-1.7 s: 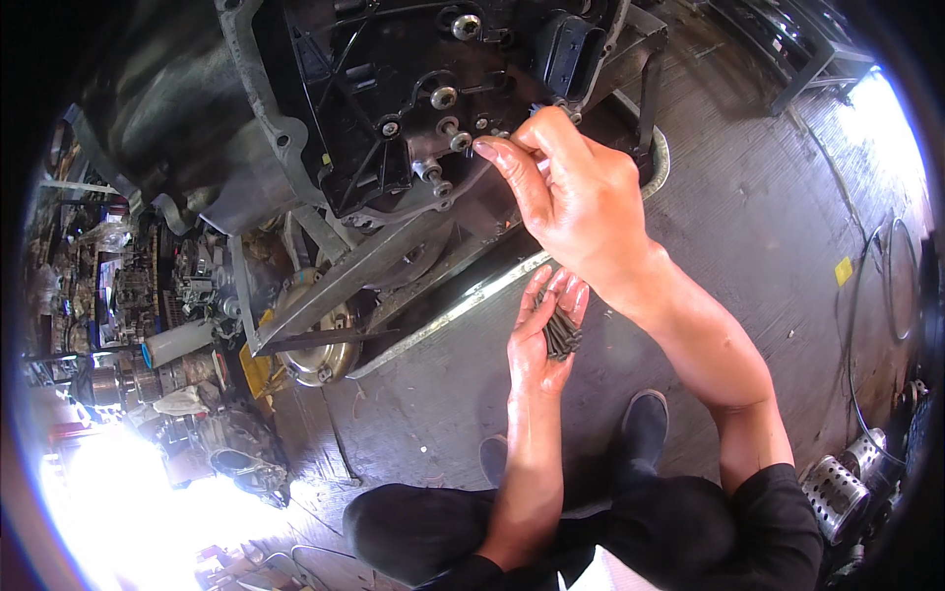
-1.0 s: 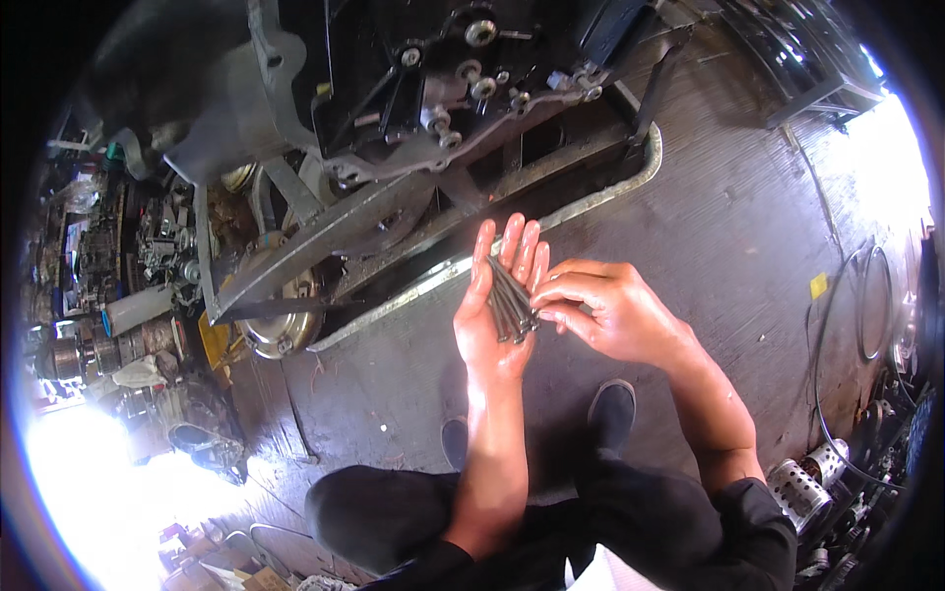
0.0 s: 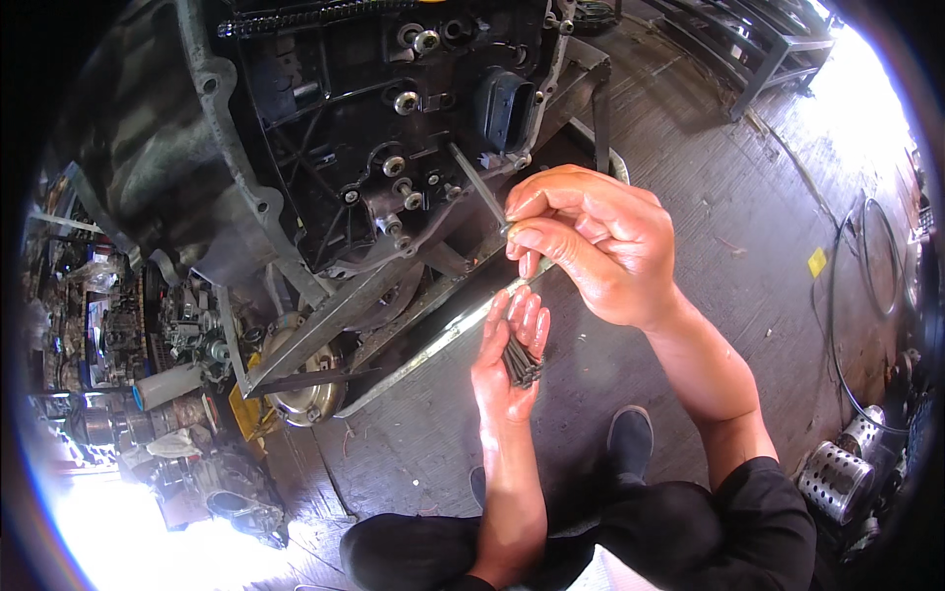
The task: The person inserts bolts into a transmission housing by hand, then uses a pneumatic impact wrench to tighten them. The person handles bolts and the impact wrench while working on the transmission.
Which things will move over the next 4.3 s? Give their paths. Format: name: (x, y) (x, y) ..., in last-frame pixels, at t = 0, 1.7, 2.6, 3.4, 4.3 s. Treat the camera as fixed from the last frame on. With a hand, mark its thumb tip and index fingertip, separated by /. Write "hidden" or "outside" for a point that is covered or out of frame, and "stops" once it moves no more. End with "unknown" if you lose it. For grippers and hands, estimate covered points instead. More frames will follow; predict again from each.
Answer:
long steel bolt: (480, 188) (458, 127) stops
long steel bolt: hidden hidden (500, 142) (473, 125) (461, 104)
right hand: (531, 226)/(520, 212) (528, 377)/(516, 363) (568, 169)/(564, 154) (514, 128)/(508, 113) (457, 126)/(485, 88)

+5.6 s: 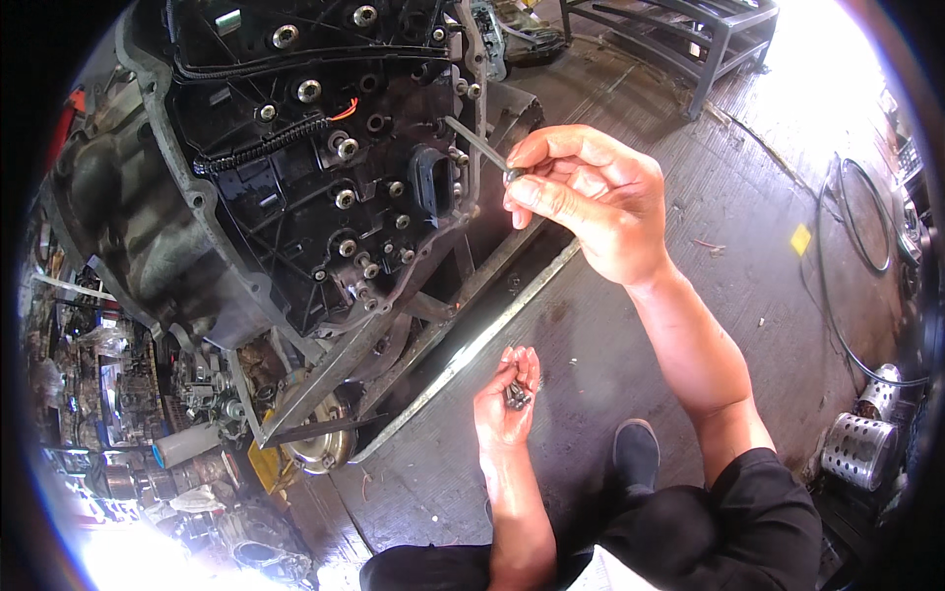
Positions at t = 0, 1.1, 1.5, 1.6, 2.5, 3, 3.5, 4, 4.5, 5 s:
bunch of long bolts: (517, 394) (525, 389) (527, 387) (524, 387) (513, 390) (530, 385) (526, 386) (526, 387) (501, 378) (526, 386)
long steel bolt: (480, 145) (441, 128) (425, 126) hidden hidden hidden hidden hidden hidden hidden
long steel bolt: hidden hidden hidden hidden (461, 196) (408, 127) (401, 127) (394, 127) stops
left hand: (508, 367)/(508, 348) (504, 359)/(505, 337) (504, 358)/(508, 334) (499, 358)/(504, 334) (494, 359)/(497, 342) (511, 362)/(511, 338) (513, 361)/(505, 335) (506, 358)/(503, 333) (478, 356)/(477, 347) (511, 366)/(504, 348)
right hand: (525, 189)/(517, 155) (459, 140)/(457, 120) (442, 132)/(466, 135) (441, 123)/(473, 133) (536, 236)/(523, 216) (445, 157)/(430, 132) (388, 135)/(396, 121) (366, 138)/(414, 129) (529, 397)/(508, 377) (574, 162)/(556, 132)

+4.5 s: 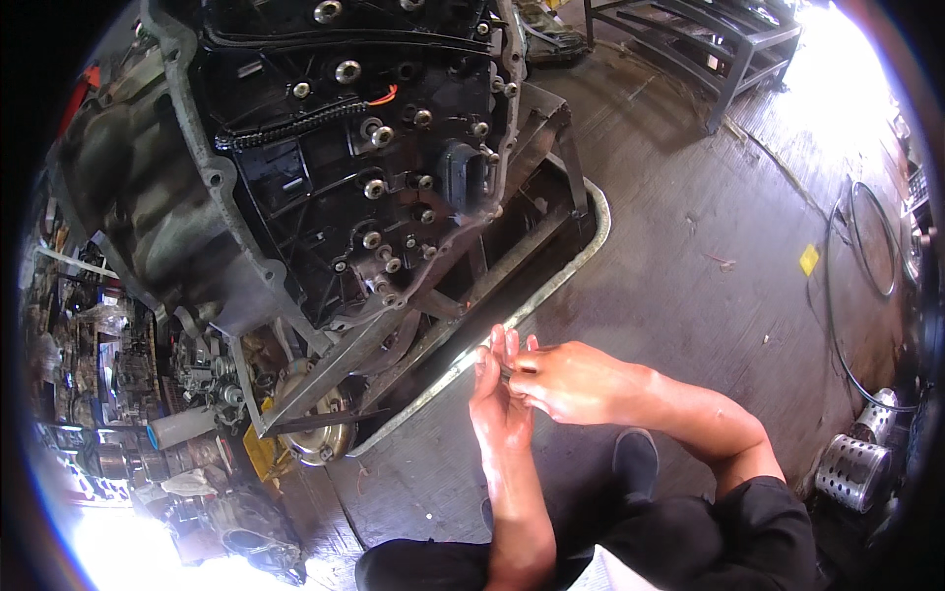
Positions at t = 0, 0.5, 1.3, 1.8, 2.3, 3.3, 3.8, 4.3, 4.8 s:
bunch of long bolts: (509, 380) (532, 389) (538, 387) (539, 388) (527, 385) (529, 390) (536, 384) stops
long steel bolt: hidden (536, 117) (487, 76) (468, 63) hidden hidden hidden hidden hidden
long steel bolt: hidden hidden hidden hidden hidden (548, 145) (488, 19) (477, 7) (463, 13)
left hand: (488, 357)/(487, 347) (519, 368)/(513, 350) (533, 375)/(522, 351) (535, 376)/(524, 351) (499, 361)/(507, 337) (515, 362)/(522, 350) (530, 368)/(528, 352) stops
right hand: (538, 401)/(518, 380) (610, 170)/(595, 138) (510, 94)/(519, 68) (471, 77)/(490, 68) (506, 286)/(544, 285) (618, 194)/(610, 160) (528, 58)/(524, 17) (514, 24)/outside (477, 29)/(474, 9)

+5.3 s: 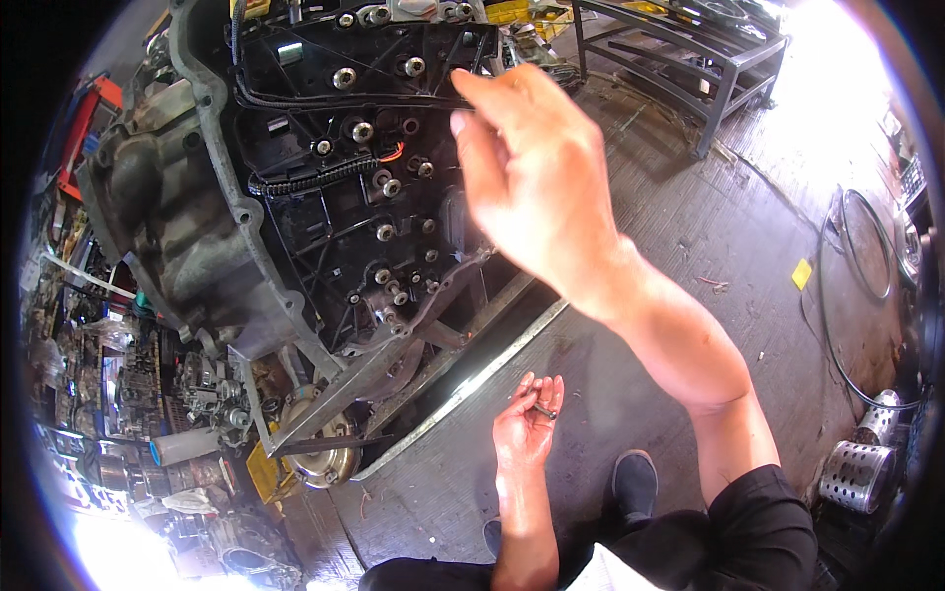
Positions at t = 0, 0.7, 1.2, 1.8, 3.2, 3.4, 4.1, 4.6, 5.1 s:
left hand: (532, 394)/(530, 378) (521, 390)/(524, 374) (494, 381)/(511, 368) (516, 386)/(522, 372) (524, 387)/(530, 371) (521, 387)/(528, 371) (536, 380)/(545, 366) (474, 462)/(481, 422) (485, 235)/(509, 217)
right hand: (470, 112)/(463, 77) (490, 148)/(491, 141) (536, 373)/(526, 362) (477, 150)/(482, 128) (442, 140)/(452, 135) (447, 144)/(453, 140) (559, 330)/(565, 308) (851, 525)/(851, 510) unknown

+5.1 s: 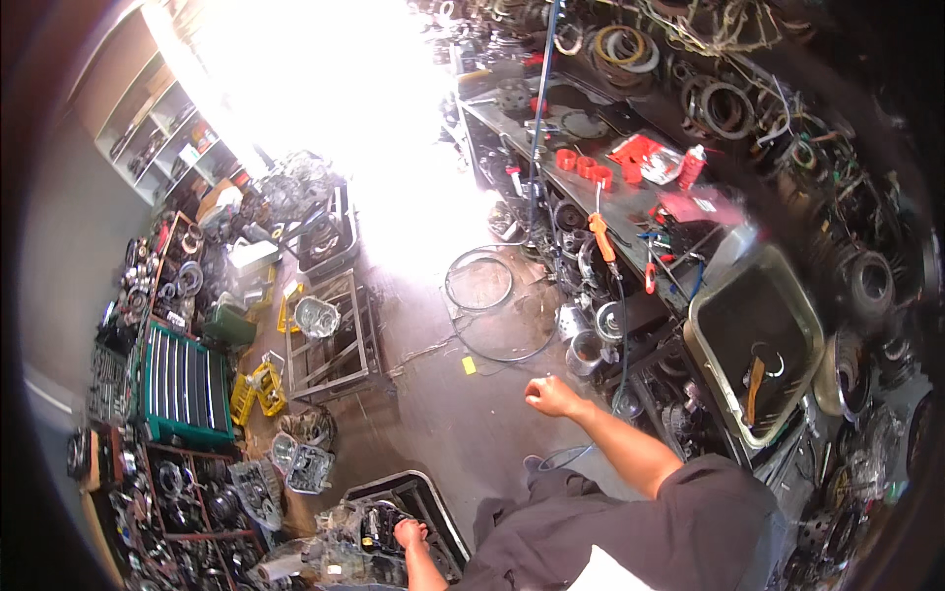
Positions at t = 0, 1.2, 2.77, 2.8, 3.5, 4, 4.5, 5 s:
steel socket extension bar: hidden (658, 272) (542, 171) (542, 177) (648, 245) (647, 234) stops
short steel socket: hidden hidden hidden hidden hidden hidden (566, 136) (527, 112)
left hand: (414, 523)/(412, 517) (435, 291)/(434, 288) (527, 125)/(535, 134) (515, 122)/(523, 129) (463, 197)/(463, 203) (463, 150)/(461, 153) (500, 114)/(500, 115) (481, 110)/(477, 116)
right hand: (528, 398)/(528, 394) (652, 290)/(661, 284) (545, 191)/(548, 203) (546, 192)/(549, 204) (644, 253)/(649, 262) (642, 212)/(646, 212) (560, 104)/(565, 103) (508, 91)/(510, 89)

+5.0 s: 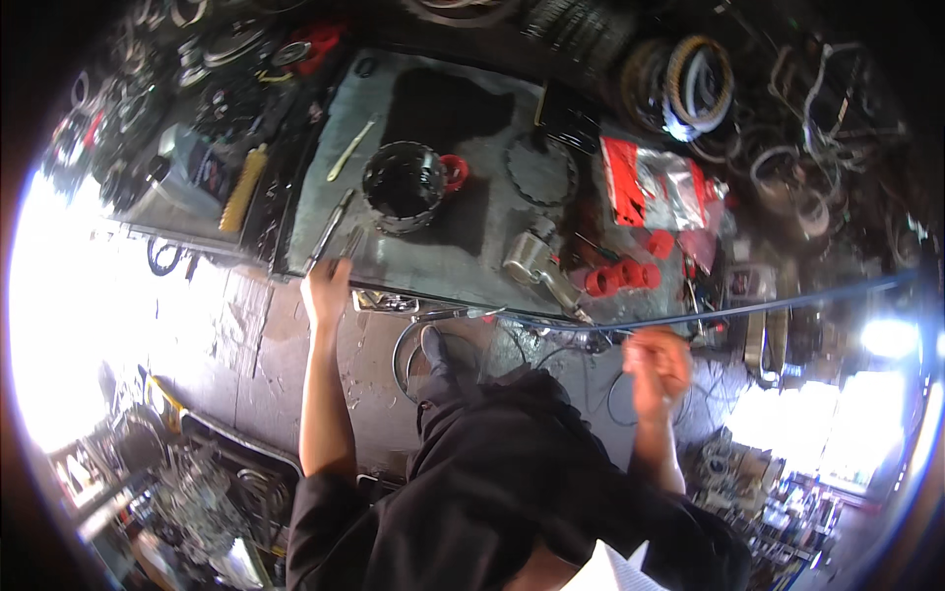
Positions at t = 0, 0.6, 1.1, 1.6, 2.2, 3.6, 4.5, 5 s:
short steel socket: (642, 346) (539, 340) (703, 361) (654, 300) (661, 270) stops
steel bit socket: (351, 245) (495, 365) (440, 353) (470, 335) hidden (480, 305) (440, 319) hidden
silver pneumatic impact wrench: (536, 263) (536, 263) (536, 263) (536, 263) (536, 263) (536, 263) (536, 280) (559, 370)
blue air hose: (723, 312) (723, 312) (723, 312) (723, 312) (723, 312) (723, 312) (733, 356) (793, 351)
left hand: (347, 261)/(342, 272) (504, 378)/(499, 356) (468, 344)/(457, 338) (469, 304)/(475, 323) (646, 355)/(633, 353) (453, 276)/(475, 295) (459, 311)/(464, 320) (530, 408)/(542, 391)
right hand: (631, 351)/(634, 343) (504, 342)/(506, 349) (707, 340)/(694, 347) (651, 291)/(654, 312) (651, 374)/(664, 343) (484, 318)/(487, 294) (539, 303)/(556, 275) (554, 409)/(571, 345)

